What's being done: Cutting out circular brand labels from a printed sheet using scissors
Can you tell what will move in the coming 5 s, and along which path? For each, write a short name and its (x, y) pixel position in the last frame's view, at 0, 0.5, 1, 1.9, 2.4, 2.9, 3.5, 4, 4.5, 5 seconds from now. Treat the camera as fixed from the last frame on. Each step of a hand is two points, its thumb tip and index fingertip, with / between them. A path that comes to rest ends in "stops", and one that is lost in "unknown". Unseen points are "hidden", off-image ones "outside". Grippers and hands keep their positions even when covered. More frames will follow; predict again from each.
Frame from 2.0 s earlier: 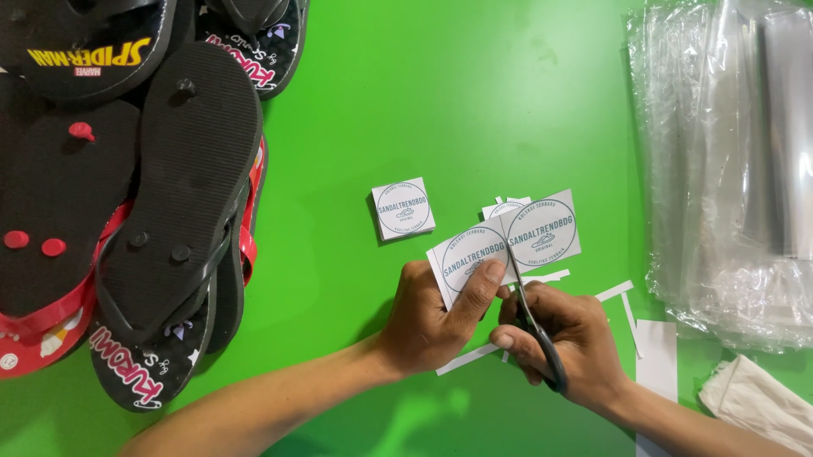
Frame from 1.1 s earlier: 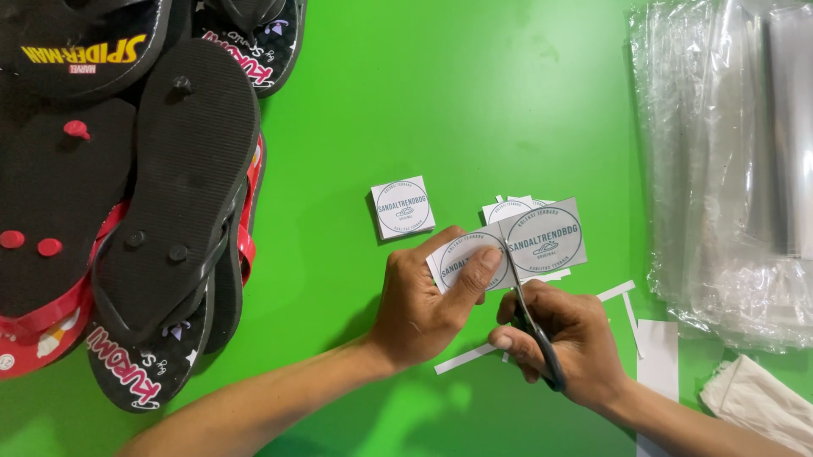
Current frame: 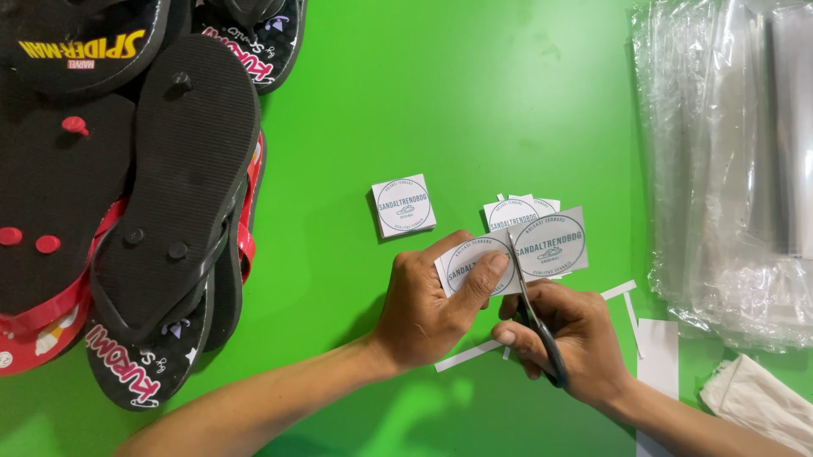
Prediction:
black-handled scissors: (532, 317) (533, 318) (531, 316) (530, 317) (530, 316) (532, 314) (532, 307) (533, 286) (560, 273) (591, 258)
printed label with round logo: (478, 268) (479, 268) (473, 264) (478, 273) (479, 271) (480, 269) (483, 263) (477, 256) (486, 264) (515, 300)
printed label with round logo: (550, 244) (545, 241) (546, 244) (543, 248) (542, 246) (542, 243) (542, 237) (536, 221) stops
left hand: (501, 264)/(503, 271) (501, 265)/(504, 274) (487, 253)/(488, 251) (499, 252)/(492, 259) (500, 249)/(492, 259) (498, 248)/(492, 254) (494, 239)/(485, 256) (485, 231)/(476, 250) (492, 236)/(492, 250) (524, 289)/(513, 295)
right hand: (499, 333)/(513, 333) (498, 332)/(518, 334) (498, 332)/(514, 333) (497, 333)/(515, 335) (498, 332)/(516, 335) (498, 327)/(515, 334) (498, 318)/(524, 330) (500, 292)/(524, 316) (514, 287)/(519, 278) (546, 269)/(549, 260)

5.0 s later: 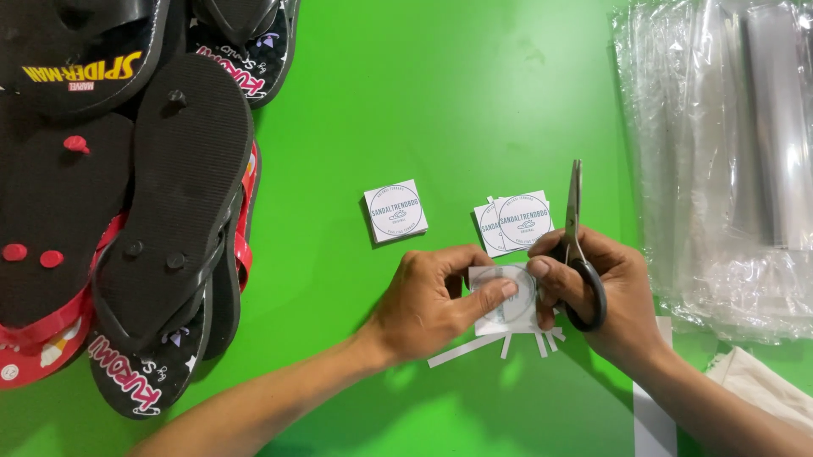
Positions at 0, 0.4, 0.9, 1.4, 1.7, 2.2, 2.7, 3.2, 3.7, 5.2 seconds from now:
black-handled scissors: (575, 255) (580, 257) (574, 267) (572, 269) (568, 273) (513, 331) (516, 330) (518, 331) (518, 329) (515, 317)
printed label with round logo: (503, 298) (490, 264) (481, 258) (490, 273) (483, 278) (449, 250) (457, 260) (459, 262) (459, 260) (456, 254)
left hand: (510, 287)/(500, 293) (498, 265)/(487, 268) (490, 262)/(480, 276) (502, 292)/(508, 269) (497, 294)/(479, 309) (473, 263)/(471, 282) (481, 274)/(473, 297) (482, 274)/(475, 305) (481, 272)/(468, 302) (479, 268)/(467, 301)
right hand: (533, 267)/(536, 258) (530, 267)/(546, 235) (516, 280)/(533, 247) (522, 286)/(534, 257) (521, 290)/(527, 259) (487, 360)/(486, 332) (490, 356)/(487, 330) (492, 358)/(489, 331) (493, 351)/(491, 332) (485, 340)/(502, 339)

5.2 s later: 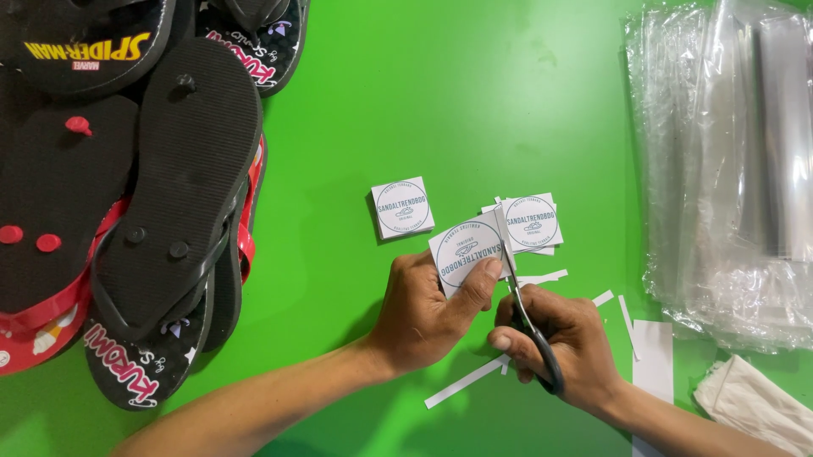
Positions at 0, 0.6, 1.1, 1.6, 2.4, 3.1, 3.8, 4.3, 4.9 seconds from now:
printed label with round logo: (469, 253) (461, 253) (476, 272) (476, 273) (475, 270) (486, 280) stops
left hand: (493, 268)/(477, 300) (484, 252)/(481, 285) (498, 270)/(488, 284) (498, 269)/(485, 289) (498, 267)/(486, 290) (502, 272)/(492, 291) (502, 272)/(490, 293) stops

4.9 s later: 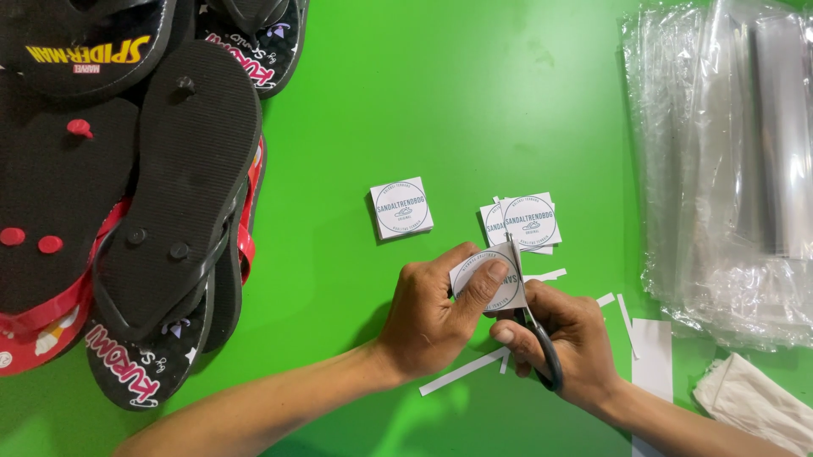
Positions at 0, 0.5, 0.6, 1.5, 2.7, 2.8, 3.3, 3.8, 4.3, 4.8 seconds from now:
black-handled scissors: (530, 317) (530, 317) (529, 317) (533, 316) (535, 188) (542, 196) (531, 227) (537, 242) (520, 249) (528, 271)
printed label with round logo: (485, 278) (484, 278) (484, 278) (477, 272) (508, 239) (507, 238) (521, 246) (523, 251) hidden hidden
printed label with round logo: (530, 221) (530, 221) (530, 221) (530, 221) (533, 227) (533, 226) (551, 232) (554, 246) hidden hidden
loose pile of cut labels: (504, 226) (504, 226) (504, 226) (504, 226) (515, 232) (516, 232) (532, 242) (531, 252) (525, 255) (528, 271)
left hand: (500, 269)/(484, 296) (499, 269)/(482, 298) (498, 270)/(479, 299) (489, 260)/(483, 286) (505, 281)/(481, 282) (493, 265)/(480, 261) (494, 266)/(491, 262) (506, 267)/(490, 232) (509, 262)/(505, 230) (518, 278)/(516, 249)
right hand: (497, 331)/(516, 336) (496, 333)/(511, 333) (498, 333)/(512, 333) (501, 333)/(508, 325) (525, 212)/(520, 164) (536, 218)/(526, 169) (543, 249)/(523, 208) (549, 269)/(531, 221) (537, 268)/(512, 235) (539, 279)/(521, 245)

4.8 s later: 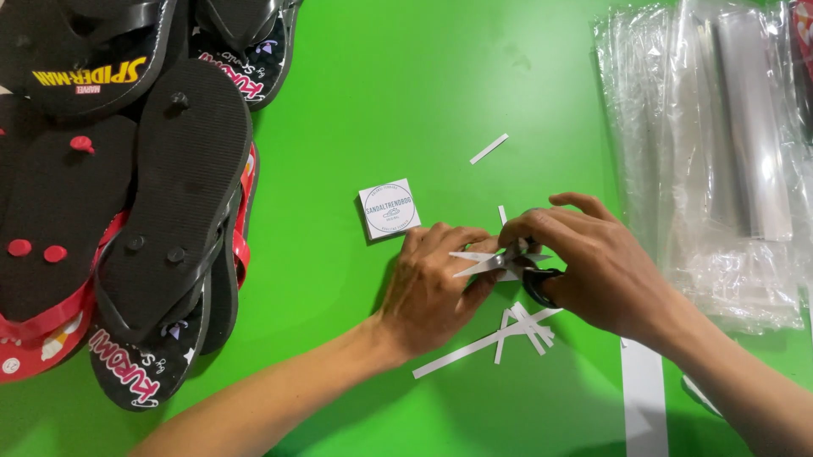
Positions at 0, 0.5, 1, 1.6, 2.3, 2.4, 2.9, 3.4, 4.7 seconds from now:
black-handled scissors: (512, 263) (505, 252) (498, 254) (491, 244) (383, 177) (385, 178) (475, 141) (440, 152) (407, 147)
loose pile of cut labels: (508, 260) (497, 252) (485, 253) (477, 242) (380, 203) (382, 203) (388, 206) stops
long thin paper strip: (507, 331) (507, 331) (507, 331) (507, 331) (507, 331) (507, 331) (507, 331) (507, 331) (515, 353)
bunch of short paper strips: (525, 330) (525, 330) (525, 330) (525, 330) (525, 330) (525, 330) (525, 330) (525, 330) (515, 358)
left hand: (502, 269)/(499, 242) (490, 258)/(472, 251) (459, 267)/(454, 244) (464, 250)/(463, 231) (336, 191)/(325, 169) (340, 194)/(326, 173) (388, 246)/(395, 175) (387, 238)/(412, 202) (399, 235)/(408, 200)
right hand: (524, 271)/(503, 238) (526, 270)/(503, 234) (519, 265)/(494, 240) (509, 261)/(492, 229) (396, 200)/(390, 162) (399, 201)/(393, 165) (475, 177)/(477, 135) (460, 177)/(458, 137) (550, 395)/(509, 343)

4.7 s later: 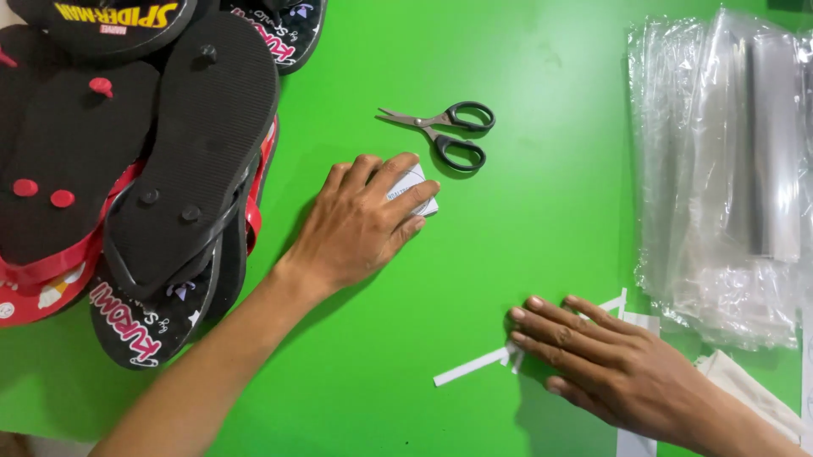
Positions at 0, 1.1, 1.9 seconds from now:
bunch of short paper strips: (521, 352) (676, 352) (671, 345)
wide white paper strip: (639, 381) (671, 409) (639, 423)
right hand: (554, 390)/(519, 336) outside/(626, 417) (668, 416)/(662, 380)

